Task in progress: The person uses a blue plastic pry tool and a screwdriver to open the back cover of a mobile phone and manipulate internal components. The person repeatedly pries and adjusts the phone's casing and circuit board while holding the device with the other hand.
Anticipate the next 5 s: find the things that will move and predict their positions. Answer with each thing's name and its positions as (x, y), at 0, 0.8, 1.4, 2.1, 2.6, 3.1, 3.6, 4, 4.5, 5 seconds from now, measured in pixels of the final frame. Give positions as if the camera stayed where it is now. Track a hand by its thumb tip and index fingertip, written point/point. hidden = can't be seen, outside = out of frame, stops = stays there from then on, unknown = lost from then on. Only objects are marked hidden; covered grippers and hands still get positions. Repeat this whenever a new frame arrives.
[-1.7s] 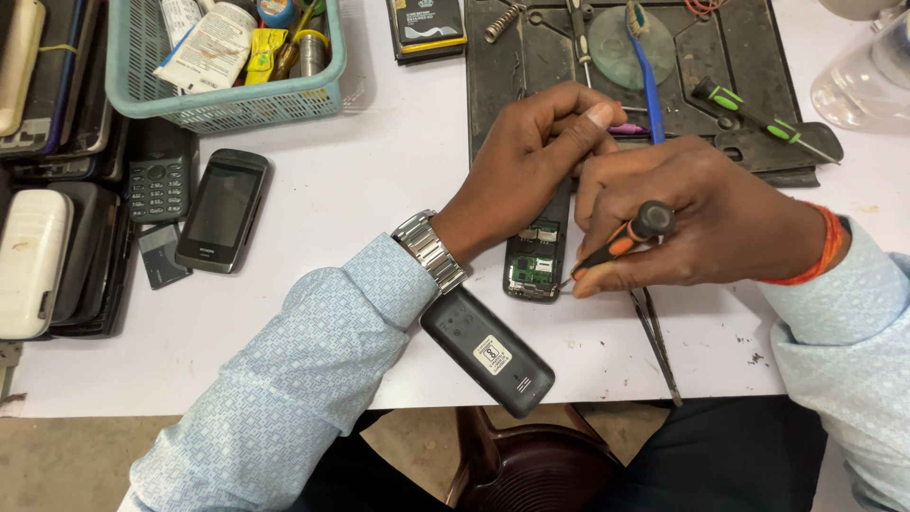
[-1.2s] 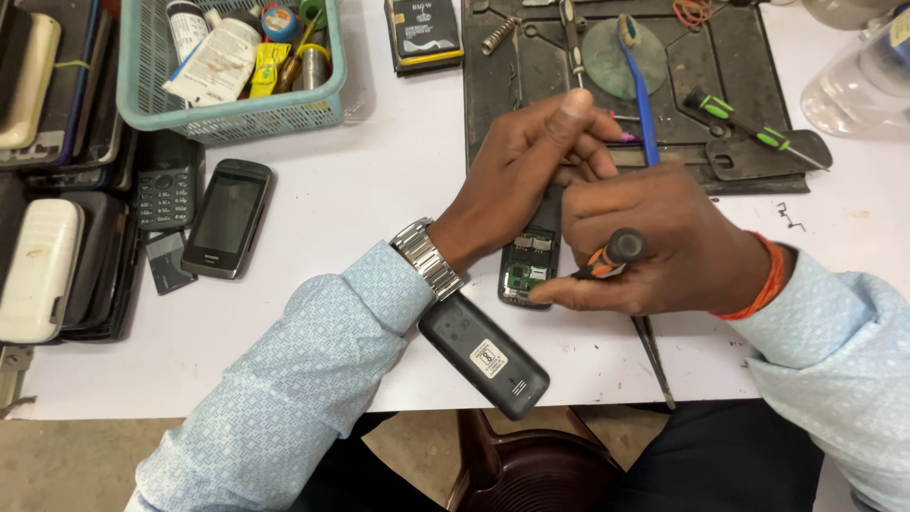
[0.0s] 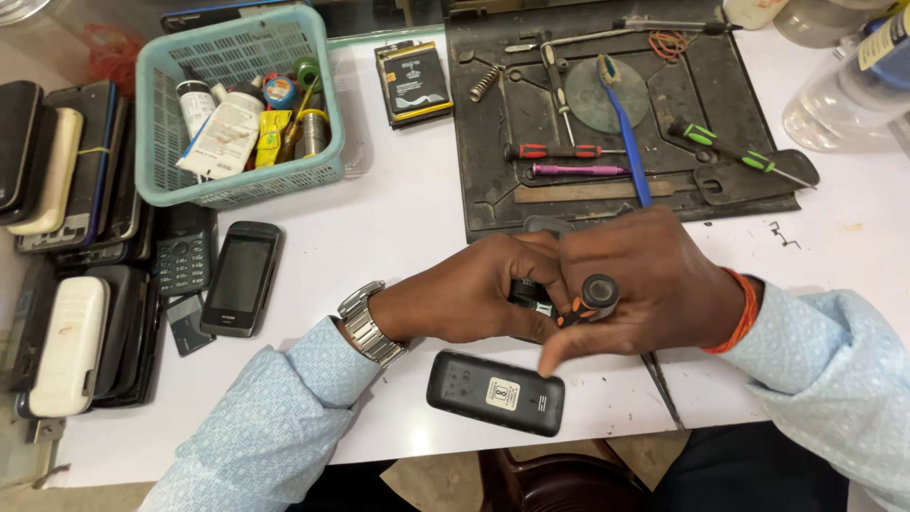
orange and black screwdriver: (589, 300) (605, 291) (603, 303) (576, 320) (579, 328) (588, 321) (597, 314) (604, 309) (581, 329) hidden
opened phone with exposed circuit board: (532, 289) (532, 292) (537, 291) (552, 292) (557, 291) (551, 292) (549, 307) (554, 297) (550, 295) (549, 305)
left hand: (556, 349)/(565, 320) (568, 344)/(561, 322) (565, 347)/(574, 317) (554, 270)/(587, 252) (562, 265)/(589, 240) stops
right hand: (552, 370)/(581, 307) (609, 347)/(571, 285) (590, 365)/(590, 304) (648, 312)/(623, 300) (642, 327)/(631, 310) (616, 356)/(614, 317) (601, 338)/(596, 305) (598, 306)/(632, 289) (583, 337)/(628, 324) (607, 337)/(611, 322)

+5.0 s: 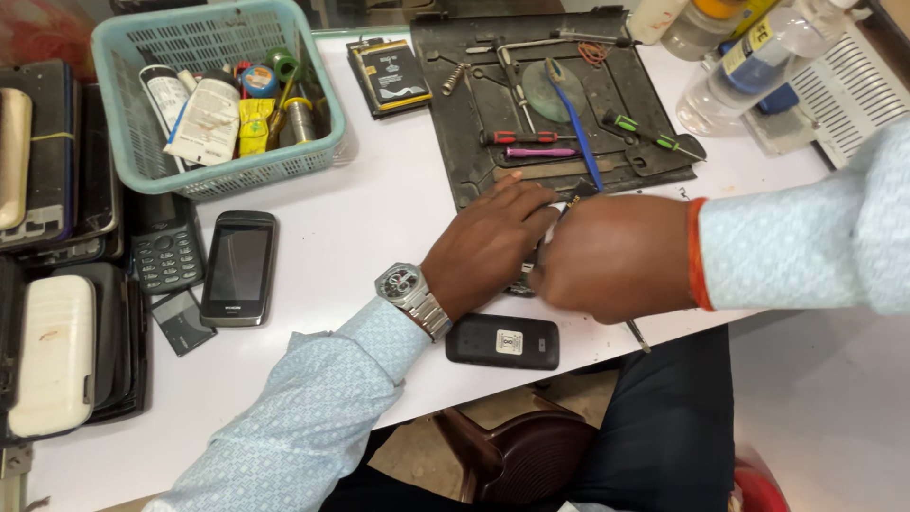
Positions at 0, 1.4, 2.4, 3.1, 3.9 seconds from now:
opened phone with exposed circuit board: (526, 270) (527, 266) (517, 289) (514, 287) (529, 277)
left hand: (534, 238)/(552, 213) (518, 246)/(543, 209) (525, 254)/(544, 210) (526, 250)/(542, 212) (533, 245)/(546, 208)

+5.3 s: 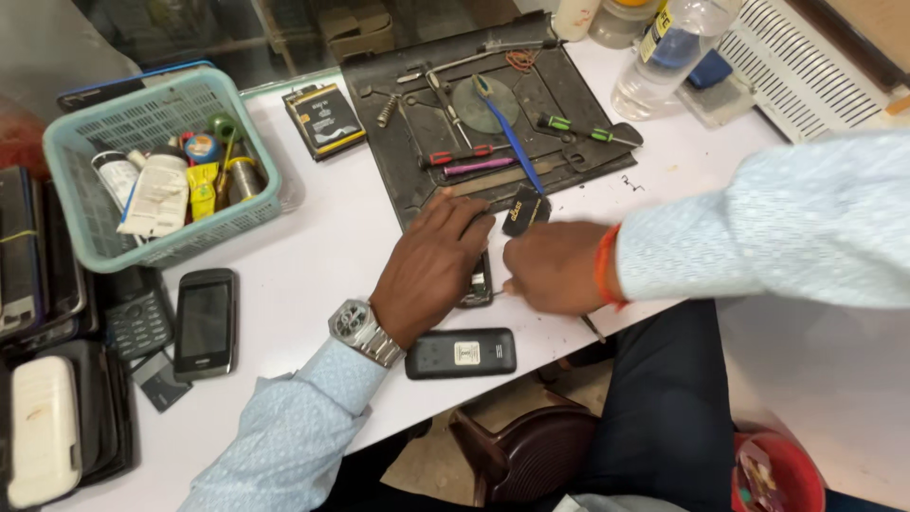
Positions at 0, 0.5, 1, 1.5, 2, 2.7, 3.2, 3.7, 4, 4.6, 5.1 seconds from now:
orange and black screwdriver: (506, 290) (524, 250) (529, 257) (531, 263) (519, 268) hidden hidden hidden hidden (515, 278) (552, 251)
opened phone with exposed circuit board: (479, 273) (472, 262) (481, 281) (482, 283) (481, 283) (483, 295) (482, 291) (483, 289) (484, 301) (475, 322) (477, 323)
left hand: (469, 248)/(490, 215) (469, 230)/(456, 214) (485, 248)/(471, 231) (487, 251)/(475, 234) (488, 253)/(475, 237) (480, 262)/(476, 238) (484, 256)/(475, 244) (487, 254)/(479, 232) (480, 260)/(475, 239) (471, 250)/(475, 237) (485, 236)/(485, 223)
right hand: (515, 287)/(536, 276) (547, 246)/(536, 233) (548, 264)/(548, 245) (549, 267)/(548, 249) (542, 266)/(550, 259) (543, 266)/(526, 255) (523, 261)/(503, 251) (515, 257)/(505, 245) (541, 270)/(524, 255) (520, 237)/(497, 207) (543, 253)/(546, 209)

